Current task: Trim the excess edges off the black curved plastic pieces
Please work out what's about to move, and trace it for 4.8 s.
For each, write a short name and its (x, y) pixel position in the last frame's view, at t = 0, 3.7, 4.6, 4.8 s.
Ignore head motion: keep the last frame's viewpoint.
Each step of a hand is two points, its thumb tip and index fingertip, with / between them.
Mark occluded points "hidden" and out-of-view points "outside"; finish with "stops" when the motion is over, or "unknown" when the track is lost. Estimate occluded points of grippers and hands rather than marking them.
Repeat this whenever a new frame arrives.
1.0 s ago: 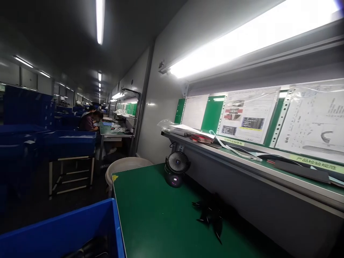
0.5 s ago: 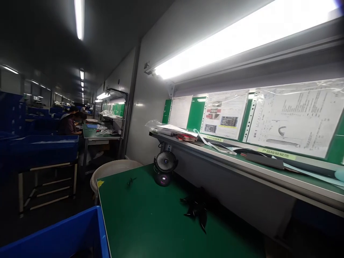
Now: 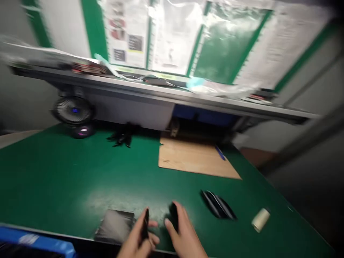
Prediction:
black curved plastic piece: (145, 226) (163, 231) (165, 235) (165, 235)
black curved plastic piece: (173, 216) (175, 201) stops
blue utility knife: (220, 153) hidden outside outside
left hand: (151, 232)/(147, 210) (150, 206)/(157, 208) (152, 208)/(160, 215) (151, 210)/(159, 216)

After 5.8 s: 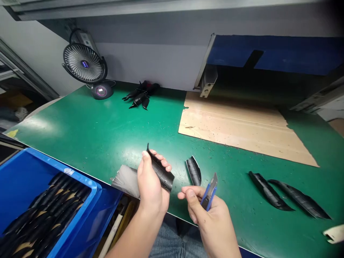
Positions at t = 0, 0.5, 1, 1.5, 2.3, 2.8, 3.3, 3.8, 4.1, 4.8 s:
black curved plastic piece: (161, 172) (172, 164) (176, 167) (180, 170) stops
black curved plastic piece: (193, 171) (192, 170) (184, 194) (175, 210) (177, 220) (185, 210) (161, 168) (171, 170) stops
black curved plastic piece: (268, 192) (268, 192) (268, 192) (268, 192) (268, 192) (268, 192) (265, 186) (215, 203) (181, 206) (181, 232)
blue utility knife: (209, 195) (203, 188) (295, 250) (200, 246) (202, 240) (211, 234) (276, 203) (238, 238) (215, 247) (206, 243)
left hand: (146, 150)/(153, 153) (168, 149)/(169, 148) (186, 163)/(196, 168) (159, 168)/(172, 177) (160, 175)/(173, 188) (172, 172)/(181, 183) (162, 149)/(161, 149) (212, 167)/(223, 177) (160, 167)/(155, 190) (149, 195)/(148, 227)
right hand: (186, 188)/(181, 192) (201, 185)/(197, 182) (253, 239)/(254, 203) outside/(195, 236) (210, 256)/(203, 234) (195, 231)/(193, 233) (261, 196)/(259, 192) (246, 238)/(224, 224) outside/(213, 231) (211, 254)/(198, 232)

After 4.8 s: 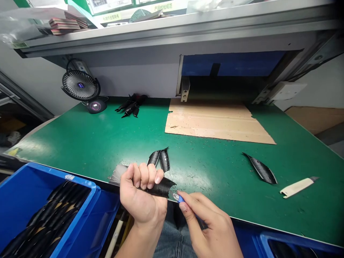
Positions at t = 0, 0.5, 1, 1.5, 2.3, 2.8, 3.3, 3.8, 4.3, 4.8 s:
black curved plastic piece: (158, 187) (161, 188) (159, 184) (168, 187) (191, 179) (229, 169) stops
black curved plastic piece: (262, 169) (262, 169) (262, 169) (262, 169) (262, 169) (264, 169) (172, 184) (156, 192) stops
blue utility knife: (181, 199) (181, 198) (212, 207) (227, 199) (233, 195) (286, 186) (212, 205) (182, 204) (181, 201) (180, 198)
left hand: (134, 165)/(135, 187) (135, 166)/(136, 189) (138, 160)/(136, 181) (149, 158)/(147, 176) (186, 164)/(185, 168) (198, 171)/(196, 176) (159, 156)/(159, 170) (133, 169)/(138, 187) (136, 169)/(139, 189) (137, 167)/(139, 187)
right hand: (184, 206)/(175, 194) (186, 204)/(178, 193) (196, 204)/(201, 191) (205, 185)/(202, 181) (214, 185)/(209, 186) (269, 179)/(270, 174) (199, 200)/(194, 181) (184, 210)/(175, 197) (185, 205)/(178, 198) (185, 203)/(179, 197)

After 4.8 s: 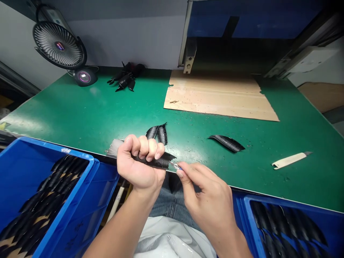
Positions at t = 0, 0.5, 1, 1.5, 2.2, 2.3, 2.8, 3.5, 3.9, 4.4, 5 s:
black curved plastic piece: (156, 161) (157, 159) (167, 168) (149, 153) (152, 161) (152, 161) (167, 161) (182, 154) (171, 160) (153, 160) (153, 166)
blue utility knife: (178, 168) (181, 167) (195, 173) (207, 181) (176, 168) (178, 168) (186, 186) (226, 179) (214, 190) (186, 183) (181, 178)
left hand: (132, 137)/(135, 157) (132, 138)/(135, 157) (145, 137)/(148, 160) (123, 128)/(125, 149) (130, 139)/(134, 163) (130, 138)/(134, 162) (154, 131)/(150, 145) (172, 142)/(178, 150) (166, 137)/(167, 141) (129, 138)/(130, 161) (137, 147)/(135, 169)
right hand: (183, 172)/(177, 168) (187, 173)/(181, 165) (174, 165)/(176, 179) (195, 176)/(195, 166) (180, 173)/(173, 166) (181, 172)/(174, 164) (178, 178)/(174, 168) (195, 163)/(194, 159) (218, 199)/(195, 165) (184, 186)/(176, 178) (179, 181)/(174, 185)

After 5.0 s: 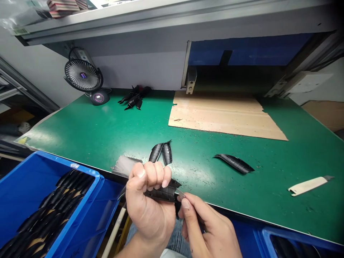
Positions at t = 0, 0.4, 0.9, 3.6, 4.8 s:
black curved plastic piece: (167, 153) (167, 153) (167, 153) (183, 180) (135, 163)
black curved plastic piece: (160, 192) (163, 186) (178, 171) (217, 160) (217, 160)
blue utility knife: (185, 203) (201, 224) (216, 206) (277, 124) hidden
left hand: (144, 168)/(141, 191) (145, 161)/(143, 184) (169, 158)/(174, 163) (166, 181)/(165, 180) (98, 149)/(100, 149)
right hand: (184, 206)/(179, 210) (184, 223)/(177, 194) (196, 191)/(197, 176) unknown

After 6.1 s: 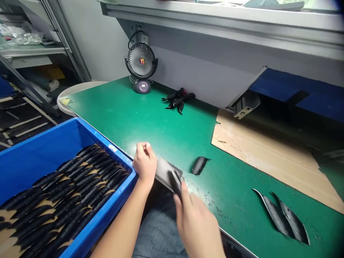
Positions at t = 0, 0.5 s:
black curved plastic piece: (175, 183) (174, 173)

